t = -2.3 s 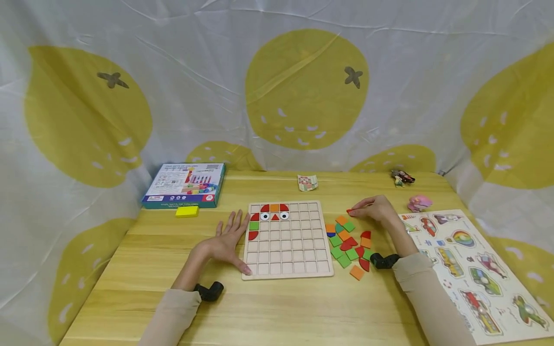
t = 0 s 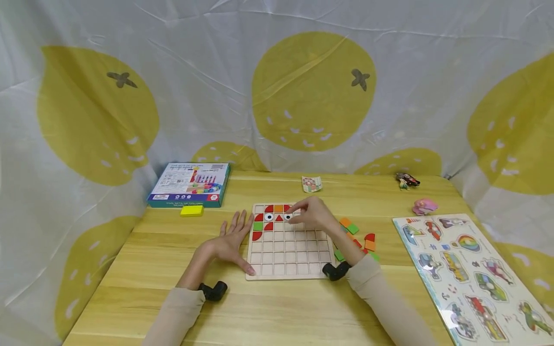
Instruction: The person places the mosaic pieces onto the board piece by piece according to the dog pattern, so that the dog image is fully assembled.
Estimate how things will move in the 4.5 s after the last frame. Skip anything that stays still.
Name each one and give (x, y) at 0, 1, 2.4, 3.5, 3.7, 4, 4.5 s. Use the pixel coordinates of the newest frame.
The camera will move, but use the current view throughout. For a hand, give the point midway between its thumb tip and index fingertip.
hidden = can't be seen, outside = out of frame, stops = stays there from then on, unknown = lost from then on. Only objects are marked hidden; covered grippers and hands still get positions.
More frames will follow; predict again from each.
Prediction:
red quarter-circle tile: hidden (354, 233) (268, 236) stops
right hand: (285, 219) (350, 233) (263, 240) (263, 236) (264, 236) (289, 226) (370, 235)

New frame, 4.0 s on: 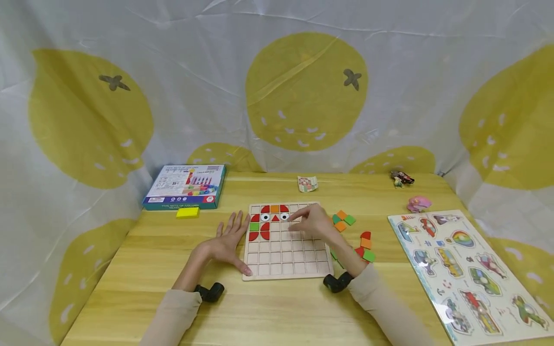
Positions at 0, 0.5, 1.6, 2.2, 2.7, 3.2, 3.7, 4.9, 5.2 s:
red quarter-circle tile: (365, 235) (365, 235) (303, 222) (284, 225) stops
red quarter-circle tile: (346, 248) (346, 248) (346, 248) (346, 248) (346, 248) (346, 248) (346, 248) (312, 234) (285, 234)
right hand: (285, 226) (365, 234) (297, 224) (279, 226) (284, 226) (344, 229) (344, 241) (305, 236) (277, 237)

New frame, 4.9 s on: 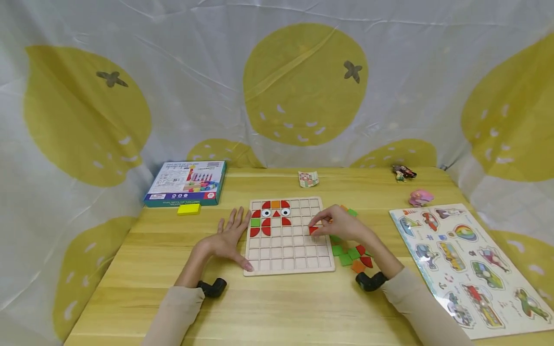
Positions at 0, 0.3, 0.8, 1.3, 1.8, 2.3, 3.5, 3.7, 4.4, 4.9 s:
red quarter-circle tile: (313, 230) (286, 230) stops
orange square tile: (341, 221) (341, 221) (341, 221) (341, 221) (341, 221) (341, 221) (276, 231) stops
right hand: (306, 232) (278, 233) (280, 231) (282, 226) (341, 222) (336, 223) (270, 232) (280, 226) (343, 229) (333, 226)

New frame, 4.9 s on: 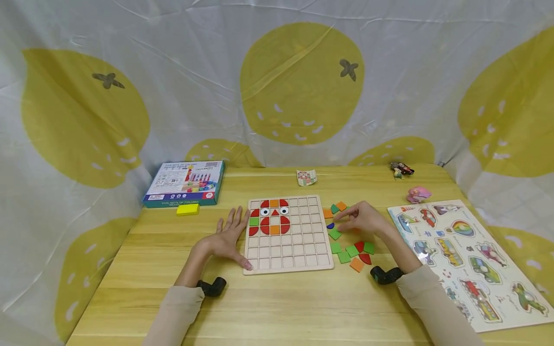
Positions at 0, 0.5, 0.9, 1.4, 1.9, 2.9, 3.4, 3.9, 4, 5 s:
red quarter-circle tile: (359, 246) (359, 246) (357, 241) (349, 232) (345, 228) (294, 209) stops
right hand: (332, 225) (348, 227) (352, 242) (348, 232) (339, 230) (287, 211) (286, 211) (287, 210) (290, 207) (341, 212)

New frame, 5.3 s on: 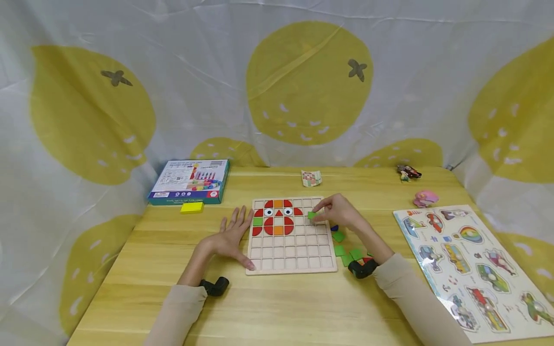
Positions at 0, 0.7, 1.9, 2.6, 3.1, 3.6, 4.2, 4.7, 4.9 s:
green square tile: (312, 215) (299, 221) stops
red quarter-circle tile: (367, 259) hidden (368, 262) (360, 248) (319, 232) (300, 229) stops
right hand: (309, 217) (292, 220) (363, 260) (358, 251) (318, 236) (295, 232) (331, 218) (356, 226) (355, 225)

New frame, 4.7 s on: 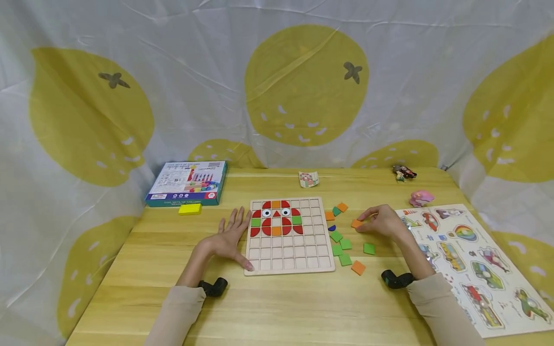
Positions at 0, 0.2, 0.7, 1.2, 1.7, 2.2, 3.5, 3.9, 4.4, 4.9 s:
green square tile: (336, 236) (336, 236) (336, 236) (338, 232) (341, 231) (285, 236) (278, 241) stops
green square tile: (345, 244) (345, 244) (345, 244) (345, 244) (345, 244) (345, 244) (348, 244) (297, 248) (279, 251) (278, 252)
right hand: (353, 226) (351, 225) (335, 228) (332, 234) (336, 233) (280, 239) (345, 246) (296, 249) (273, 254) (286, 243)

